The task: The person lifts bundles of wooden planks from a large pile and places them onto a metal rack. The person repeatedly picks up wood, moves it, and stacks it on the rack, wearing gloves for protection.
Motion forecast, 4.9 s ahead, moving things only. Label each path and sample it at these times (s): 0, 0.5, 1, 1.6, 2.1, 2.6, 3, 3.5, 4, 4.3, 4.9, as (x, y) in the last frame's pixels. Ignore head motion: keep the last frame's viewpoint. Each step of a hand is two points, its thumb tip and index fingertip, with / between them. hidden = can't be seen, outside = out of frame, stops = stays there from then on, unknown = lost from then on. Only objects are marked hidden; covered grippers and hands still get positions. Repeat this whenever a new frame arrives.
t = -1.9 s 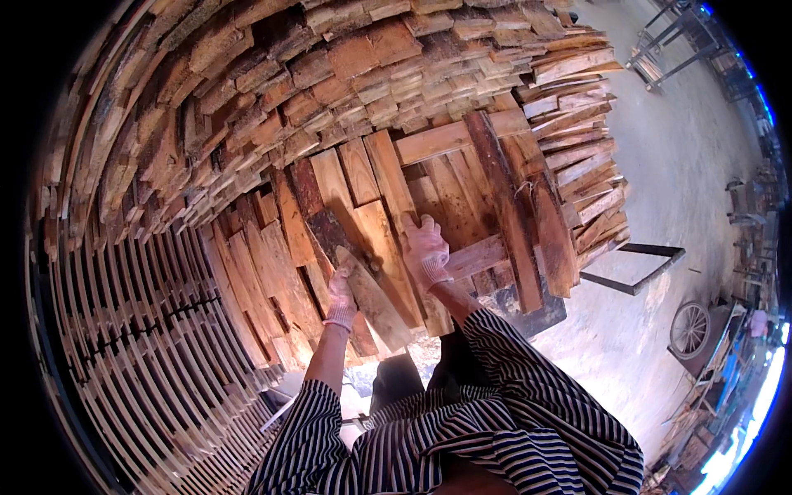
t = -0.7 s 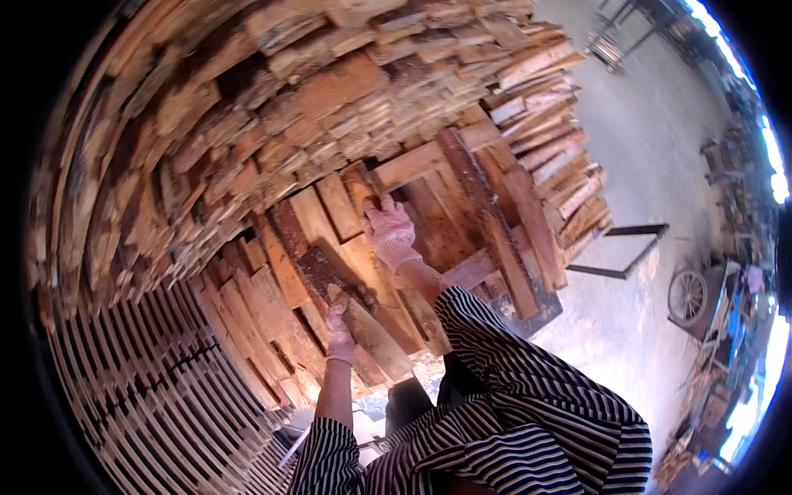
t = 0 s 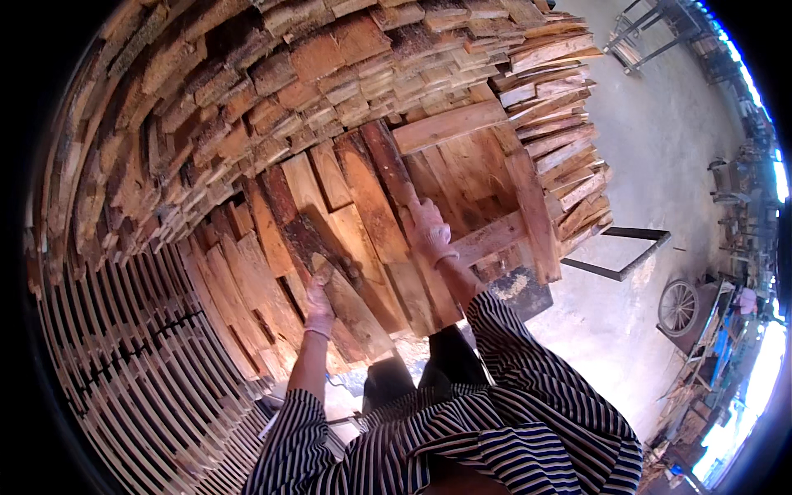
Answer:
short pale pointed plank: (354, 309) (348, 312) (342, 316) (442, 359) (382, 350) (494, 325) (556, 283) (593, 255) (583, 228) (577, 184) (578, 185)
long dark bark plank: (410, 217) (377, 160) (377, 160) (377, 160) (377, 160) (377, 160) (377, 160) hidden hidden hidden hidden
flat reddish plank: (533, 217) (507, 218) (400, 252) (420, 255) stops
bundle of mixed wooden planks: hidden hidden hidden hidden hidden hidden hidden hidden (553, 141) (554, 149) (573, 177)
left hand: (325, 273)/(335, 265) (320, 269)/(331, 266) (324, 273)/(337, 265) (411, 288)/(419, 233) (398, 283)/(414, 229) (395, 282)/(405, 230) (377, 291)/(375, 239) (489, 178)/(475, 178) (521, 167)/(517, 141) (529, 181)/(525, 157) (502, 161)/(498, 152)
right hand: (397, 216)/(406, 186) (485, 219)/(502, 186) (388, 259)/(402, 221) (423, 360)/(428, 343) (362, 357)/(376, 337) (486, 329)/(476, 318) (556, 277)/(541, 278) (591, 249)/(580, 256) (574, 231)/(573, 236) (566, 189)/(562, 191) (570, 190)/(564, 190)

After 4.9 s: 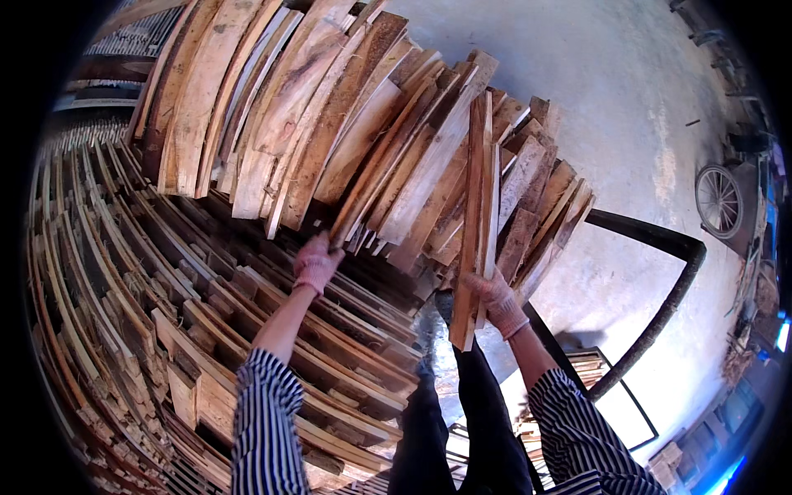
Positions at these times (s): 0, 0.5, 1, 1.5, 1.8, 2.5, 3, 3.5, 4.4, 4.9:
short pale pointed plank: (490, 235) (508, 229) (488, 232) hidden hidden hidden hidden hidden hidden hidden
bundle of mixed wooden planks: (473, 223) (476, 226) (469, 221) (471, 209) (465, 218) (491, 280) (363, 348) hidden outside outside
left hand: (347, 254)/(338, 240) (442, 244)/(419, 206) (406, 217)/(383, 190) (424, 235)/(397, 224) (456, 238)/(443, 236) (494, 276)/(494, 278) outside/(370, 447) unknown
right hand: (464, 273)/(464, 258) (480, 277)/(478, 261) (459, 273)/(486, 247) (454, 264)/(483, 247) (471, 271)/(481, 253) (520, 300)/(497, 294) (480, 406)/(460, 364) outside/(156, 485) outside/(260, 472) (270, 466)/(241, 438)

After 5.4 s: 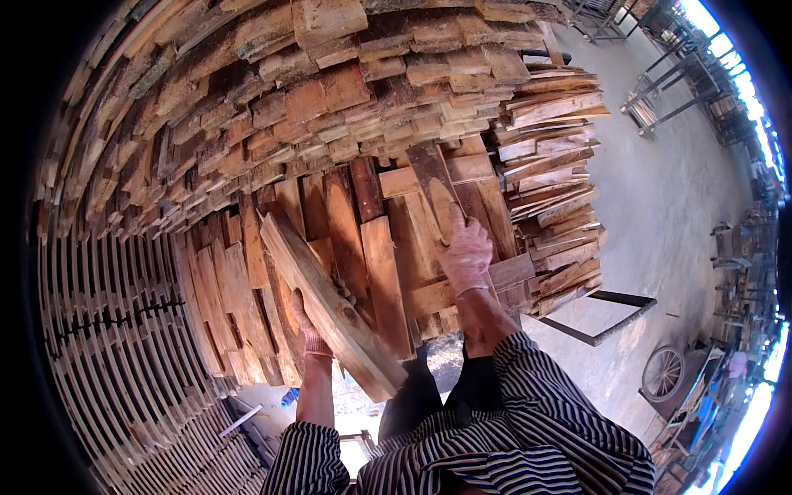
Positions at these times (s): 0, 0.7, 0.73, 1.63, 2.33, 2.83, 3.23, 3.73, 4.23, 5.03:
bundle of mixed wooden planks: (332, 307) (330, 308) (333, 307) (377, 292) (385, 294) (419, 317) (444, 290) (438, 201) hidden hidden
bark-edged plank with tapered pale face: (450, 235) (406, 259) (409, 258) (402, 226) (402, 226) (402, 226) (402, 226) (402, 226) hidden hidden
long brown plank: hidden hidden hidden hidden (358, 249) (459, 231) (454, 225) (454, 225) hidden hidden
left hand: (289, 292)/(325, 279) (290, 299)/(322, 284) (294, 295)/(327, 280) (335, 282)/(362, 266) (350, 270)/(378, 263) (384, 253)/(409, 256) (394, 226)/(414, 228) (431, 243)/(408, 212) (533, 155)/(516, 124) (509, 111)/(496, 92)
right hand: (442, 247)/(458, 206) (397, 245)/(414, 220) (403, 243)/(418, 218) (354, 327)/(367, 265) (397, 290)/(411, 246) (462, 267)/(474, 238) (437, 289)/(450, 244) (444, 204)/(451, 178) (517, 256)/(529, 238) (561, 223)/(565, 210)

